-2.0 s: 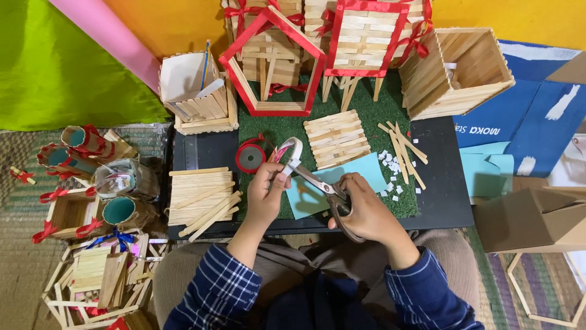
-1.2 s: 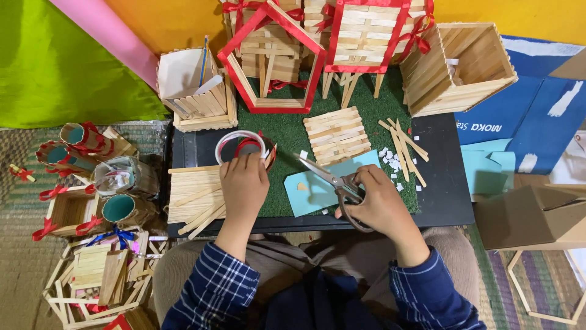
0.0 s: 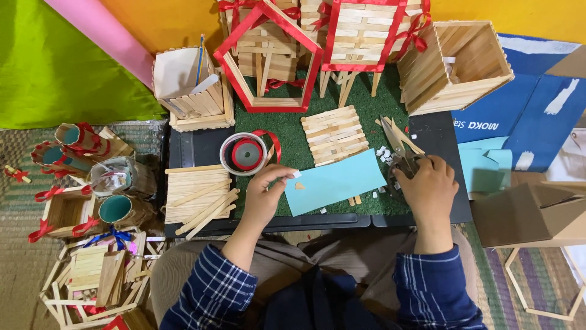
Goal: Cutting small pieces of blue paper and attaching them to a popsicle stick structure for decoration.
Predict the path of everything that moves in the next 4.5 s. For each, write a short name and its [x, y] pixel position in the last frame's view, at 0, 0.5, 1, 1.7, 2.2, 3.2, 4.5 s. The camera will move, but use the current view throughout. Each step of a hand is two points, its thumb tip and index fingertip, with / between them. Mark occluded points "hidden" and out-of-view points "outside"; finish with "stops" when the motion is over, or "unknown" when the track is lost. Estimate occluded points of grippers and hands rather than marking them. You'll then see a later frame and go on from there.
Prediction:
light blue paper strip: [333, 182] [333, 182] [333, 182] [333, 182] [333, 182] [333, 182] [326, 156]
small white tape piece: [296, 174] [310, 187] [304, 182] hidden hidden hidden [305, 183]
left hand: [283, 180]/[298, 172] [294, 191]/[315, 187] [293, 182]/[296, 182] [294, 182]/[295, 183] [293, 181]/[294, 182] [294, 183]/[294, 184] [300, 185]/[297, 166]
right hand: [394, 174]/[419, 165] [317, 190]/[317, 187] [313, 180]/[311, 179] [308, 178]/[311, 176] [308, 177]/[312, 176] [307, 179]/[319, 180] [339, 188]/[327, 194]

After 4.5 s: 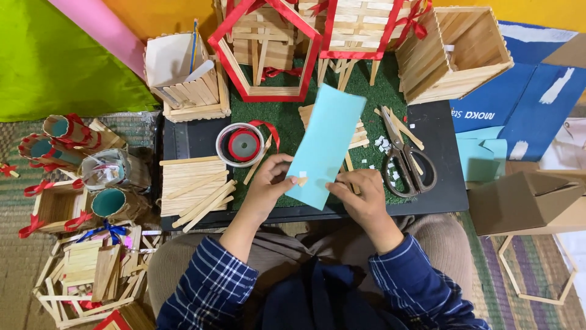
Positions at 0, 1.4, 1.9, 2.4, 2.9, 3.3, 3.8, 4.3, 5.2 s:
light blue paper strip: [325, 147] [335, 164] [320, 170] [322, 178] [323, 179] [323, 179] [324, 178] [321, 180] [312, 176]
popsicle stick with cut tip: [258, 159] [258, 159] [258, 159] [258, 159] [265, 154] [276, 170] [291, 162] [292, 166] [292, 173]
small white tape piece: [303, 174] [302, 178] [289, 175] [292, 179] [293, 179] [294, 179] [287, 179] stops
left hand: [298, 177]/[295, 157] [292, 174]/[298, 160] [258, 162]/[259, 158] [251, 159]/[255, 159] [257, 163]/[255, 166] [267, 175]/[270, 177] [282, 174]/[280, 173] [289, 176]/[287, 165] [291, 180]/[289, 168]
right hand: [339, 178]/[327, 185] [350, 162]/[380, 127] [335, 173]/[342, 148] [343, 184]/[344, 164] [353, 177]/[355, 162] [355, 174]/[355, 162] [378, 163]/[372, 157] [368, 174]/[368, 163] [395, 169]/[418, 164]

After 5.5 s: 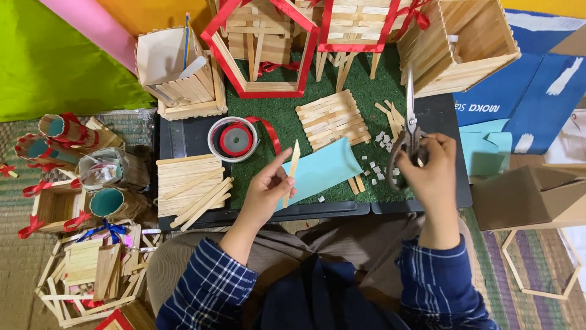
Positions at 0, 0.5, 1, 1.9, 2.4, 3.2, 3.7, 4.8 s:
metal scissors with dark handles: [411, 131] [347, 165] [358, 161] [376, 151] [360, 159] [351, 167] [322, 190] [309, 196]
popsicle stick with cut tip: [291, 173] [325, 192] [326, 189] [313, 186] [304, 192] [333, 196] [277, 180] [290, 190]
left hand: [292, 180]/[290, 153] [314, 203]/[324, 184] [312, 201]/[319, 187] [328, 200]/[324, 176] [315, 190]/[318, 184] [323, 205]/[328, 188] [276, 174]/[278, 163] [292, 178]/[291, 168]
right hand: [399, 156]/[417, 149] [335, 183]/[337, 177] [342, 178]/[343, 177] [347, 172]/[350, 177] [336, 177]/[337, 181] [339, 191]/[341, 189] [315, 232]/[327, 200] [320, 233]/[307, 207]

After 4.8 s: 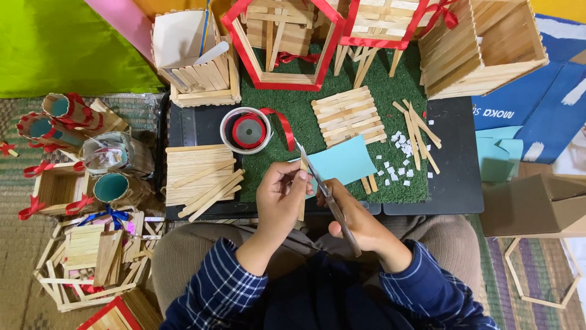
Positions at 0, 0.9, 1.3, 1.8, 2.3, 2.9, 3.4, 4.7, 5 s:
popsicle stick with cut tip: [303, 186] [303, 192] [299, 193] [301, 196] [294, 193] [283, 190] [282, 188] [269, 182] [266, 181]
left hand: [305, 173]/[304, 163] [307, 176]/[307, 171] [304, 176]/[304, 169] [308, 179]/[307, 173] [302, 183]/[304, 176] [288, 182]/[294, 173] [299, 176]/[306, 183] [290, 178]/[290, 192] [292, 182]/[291, 193]
right hand: [335, 232]/[318, 204] [333, 235]/[315, 202] [333, 234]/[318, 205] [333, 236]/[317, 203] [334, 239]/[316, 206] [336, 242]/[319, 213] [336, 236]/[311, 216] [341, 240]/[317, 217] [336, 238]/[318, 220]

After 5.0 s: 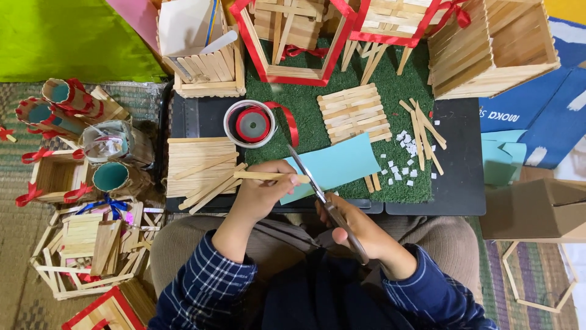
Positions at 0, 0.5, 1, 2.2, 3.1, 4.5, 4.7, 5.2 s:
metal scissors with dark handles: [323, 199] [355, 173] [353, 172] [325, 193] [327, 194] [365, 172] [346, 181] [333, 187]
popsicle stick with cut tip: [271, 176] [288, 174] [298, 184] [281, 182] [280, 182] [311, 181] [301, 173] [307, 179]
left hand: [297, 178]/[296, 189] [312, 174]/[312, 180] [323, 182]/[327, 183] [300, 167]/[310, 168] [305, 170]/[311, 170] [318, 180]/[318, 161] [308, 175]/[291, 139] [311, 179]/[297, 145]
right hand: [342, 237]/[322, 217] [336, 189]/[336, 190] [333, 191]/[334, 188] [340, 234]/[312, 211] [342, 238]/[318, 213] [351, 193]/[350, 180] [341, 210]/[338, 193] [336, 218]/[324, 196]

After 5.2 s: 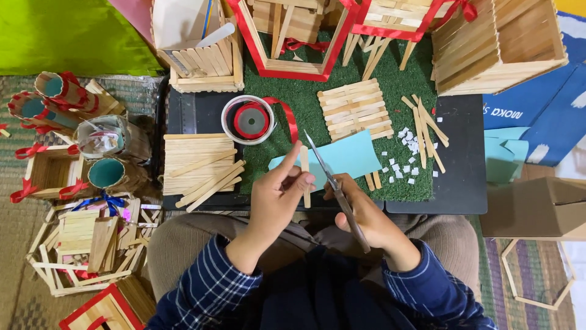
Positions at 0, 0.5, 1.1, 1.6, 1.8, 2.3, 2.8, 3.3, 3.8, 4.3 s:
metal scissors with dark handles: [333, 185] [334, 187] [333, 188] [335, 186] [335, 184] [326, 192] [321, 193] stops
left hand: [310, 177]/[296, 141] [318, 183]/[310, 150] [316, 183]/[308, 151] [310, 180]/[308, 151] [308, 177]/[311, 160] [296, 167]/[297, 166] [306, 174]/[299, 156] [309, 176]/[302, 159] stops
right hand: [336, 218]/[323, 193] [343, 219]/[318, 195] [340, 227]/[326, 203] [356, 223]/[321, 196] [353, 222]/[321, 194] [343, 230]/[314, 198] [336, 233]/[308, 203] [334, 239]/[307, 208] [335, 242]/[315, 216] [333, 240]/[318, 218]

